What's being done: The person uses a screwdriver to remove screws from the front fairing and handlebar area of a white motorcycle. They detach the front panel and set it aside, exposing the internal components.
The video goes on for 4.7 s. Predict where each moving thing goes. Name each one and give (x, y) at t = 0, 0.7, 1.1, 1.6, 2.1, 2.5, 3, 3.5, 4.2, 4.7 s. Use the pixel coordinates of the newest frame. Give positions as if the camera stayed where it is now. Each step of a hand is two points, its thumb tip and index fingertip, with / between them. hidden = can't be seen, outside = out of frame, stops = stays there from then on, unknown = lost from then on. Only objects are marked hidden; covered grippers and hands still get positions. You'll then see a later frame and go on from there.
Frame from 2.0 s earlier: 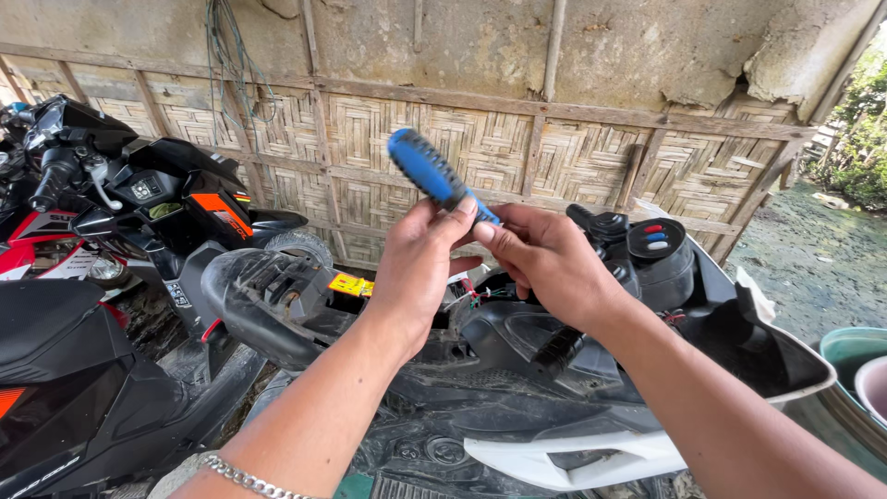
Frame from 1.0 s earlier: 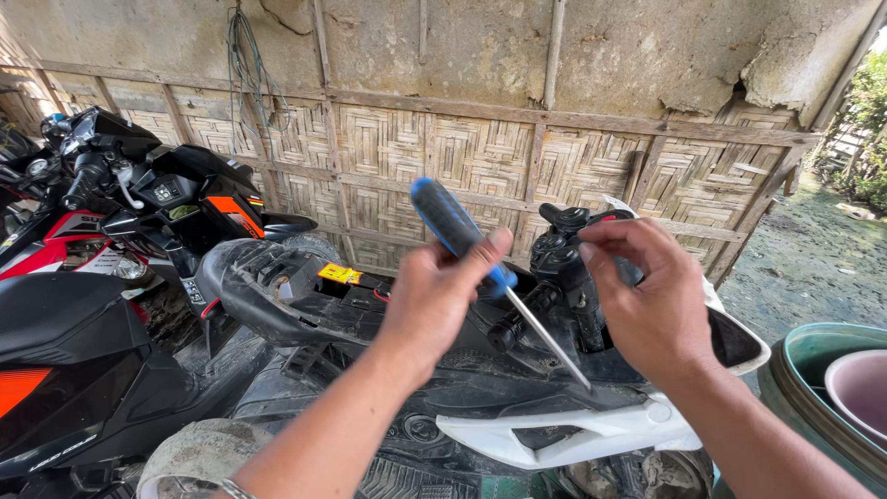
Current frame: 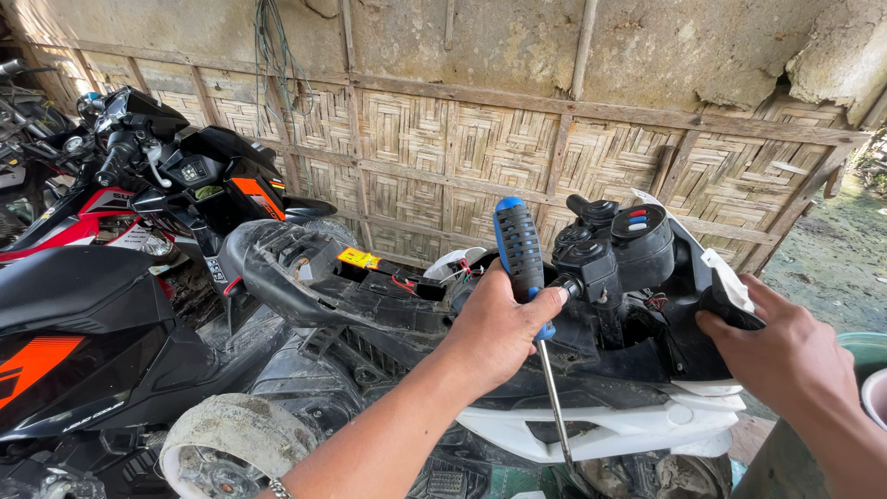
blue and black screwdriver: (535, 305) (531, 311) (521, 319) (572, 297) (563, 345) (515, 333) (520, 344) (551, 348) (553, 325) (554, 319)
left hand: (565, 291)/(539, 299) (568, 293)/(543, 315) (557, 302)/(543, 303) (617, 302)/(579, 298) (574, 324)/(565, 332) (526, 304)/(531, 322) (539, 315)/(536, 333) (587, 346)/(561, 331) (588, 319)/(569, 334) (594, 313)/(574, 324)
right hand: (694, 316)/(750, 269) (691, 315)/(733, 274) (681, 313)/(736, 272) (679, 321)/(729, 272) (694, 328)/(726, 263) (706, 328)/(730, 261) (703, 331)/(729, 266) (708, 337)/(730, 286) (715, 339)/(727, 282) (720, 339)/(732, 279)

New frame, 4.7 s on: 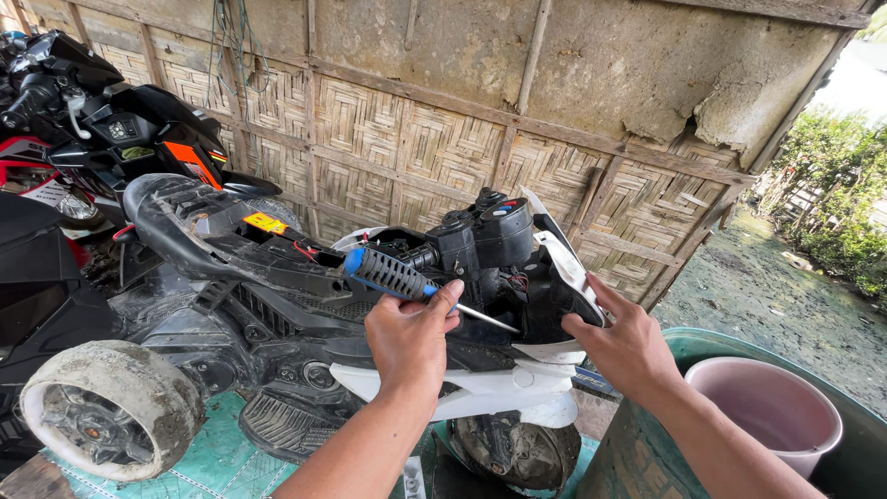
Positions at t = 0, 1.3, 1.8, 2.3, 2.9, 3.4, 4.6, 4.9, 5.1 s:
blue and black screwdriver: (424, 288) (411, 314) (416, 316) (426, 307) (425, 296) stops
black toy motorcycle handlebar: (467, 238) (477, 222) stops
left hand: (457, 285)/(442, 296) (429, 306)/(421, 317) (430, 311)/(417, 320) (438, 302)/(435, 312) (447, 289)/(426, 308) stops
right hand: (567, 321)/(591, 274) (389, 262)/(385, 230) (443, 257)/(471, 281) (560, 297)/(520, 278) (503, 320)/(490, 326) (494, 327)/(485, 321) (506, 310)/(490, 314) (510, 311)/(493, 318) (503, 317)/(494, 319)

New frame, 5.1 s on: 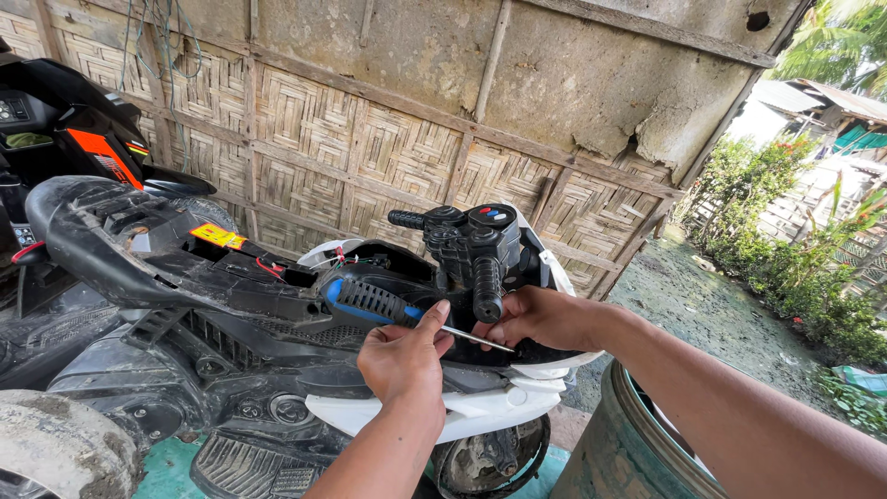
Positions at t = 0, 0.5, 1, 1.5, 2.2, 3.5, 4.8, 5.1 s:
left hand: (441, 306)/(410, 328) (441, 305)/(415, 324) (443, 309)/(424, 328) (447, 303)/(417, 322) (451, 302)/(436, 328) (439, 309)/(426, 314) (433, 303)/(417, 322) (431, 312)/(420, 314)

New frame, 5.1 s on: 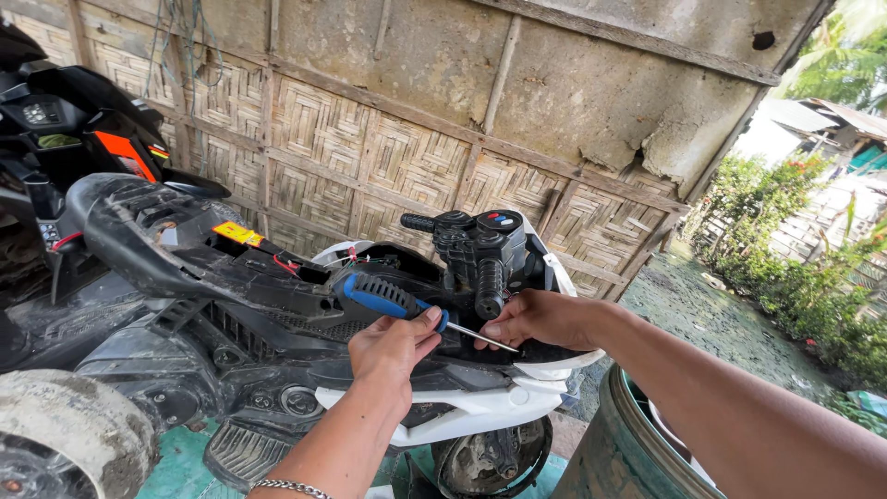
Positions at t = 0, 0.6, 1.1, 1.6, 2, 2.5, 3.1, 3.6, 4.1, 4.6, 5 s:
left hand: (437, 310)/(426, 312) (438, 301)/(431, 301) (438, 301)/(421, 320) (433, 321)/(434, 311) (433, 316)/(431, 300) (443, 317)/(440, 313) (442, 316)/(441, 306) (445, 308)/(449, 314) (457, 297)/(441, 321) (443, 302)/(429, 319) (443, 304)/(445, 295)
right hand: (482, 332)/(477, 346) (485, 345)/(479, 347) (486, 346)/(481, 350) (489, 347)/(496, 338) (483, 349)/(495, 342) (482, 345)/(487, 341) (484, 342)/(481, 345) (486, 343)/(484, 347) (486, 343)/(482, 344) (489, 341)/(484, 345) (491, 341)/(490, 336)

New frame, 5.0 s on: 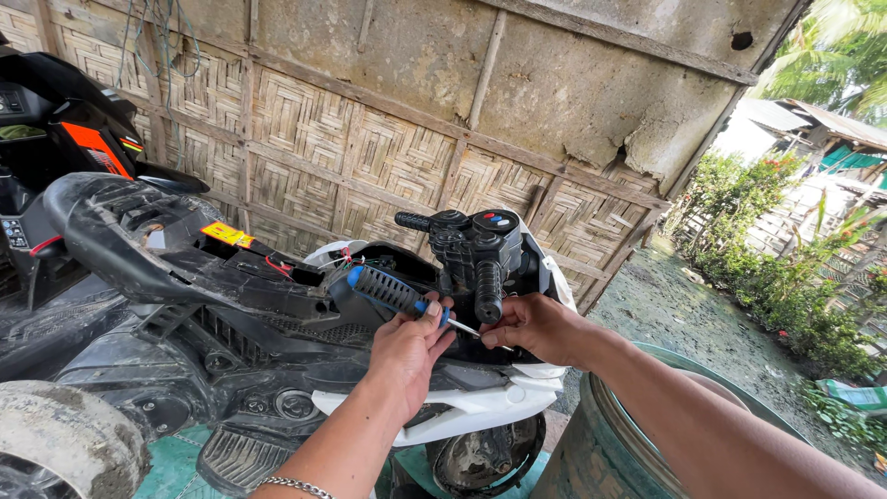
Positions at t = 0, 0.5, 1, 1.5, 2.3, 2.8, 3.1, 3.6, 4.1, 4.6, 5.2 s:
left hand: (437, 305)/(439, 297) (447, 299)/(430, 316) (442, 301)/(438, 305) (440, 302)/(445, 296) (445, 301)/(443, 300) (437, 285)/(443, 292) (440, 298)/(446, 305) (452, 301)/(442, 316) (429, 297)/(436, 306) (430, 290)/(432, 311) (434, 297)/(423, 321)
right hand: (485, 342)/(483, 337) (485, 350)/(487, 338) (482, 346)/(485, 339) (485, 343)/(484, 339) (482, 340)/(485, 345) (487, 350)/(492, 340) (501, 316)/(486, 327) (506, 325)/(479, 326) (493, 346)/(492, 342) stops

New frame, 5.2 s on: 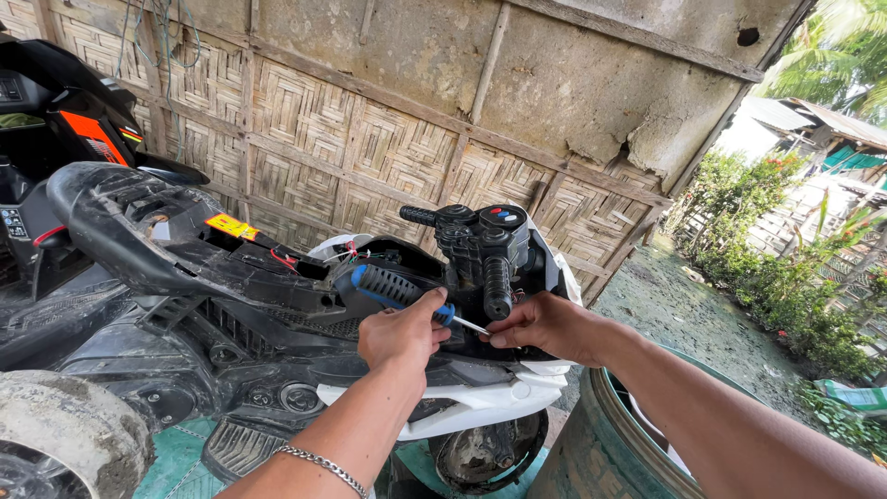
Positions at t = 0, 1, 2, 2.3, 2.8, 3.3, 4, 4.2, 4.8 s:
blue and black screwdriver: (431, 306) (432, 323) (419, 325) (435, 319) (436, 314) (433, 311) stops
left hand: (442, 291)/(431, 314) (433, 300)/(434, 325) (419, 315)/(421, 330) (444, 312)/(428, 311) (451, 304)/(417, 300) (454, 300)/(415, 300) (458, 294)/(410, 290) (457, 291)/(418, 292) (468, 294)/(448, 305)
right hand: (497, 345)/(490, 338) (499, 348)/(494, 340) (529, 277)/(503, 313) (531, 323)/(509, 321) (522, 323)/(503, 319) (521, 338)/(504, 334) (525, 332)/(500, 333) (546, 327)/(524, 317) (546, 319)/(583, 265)

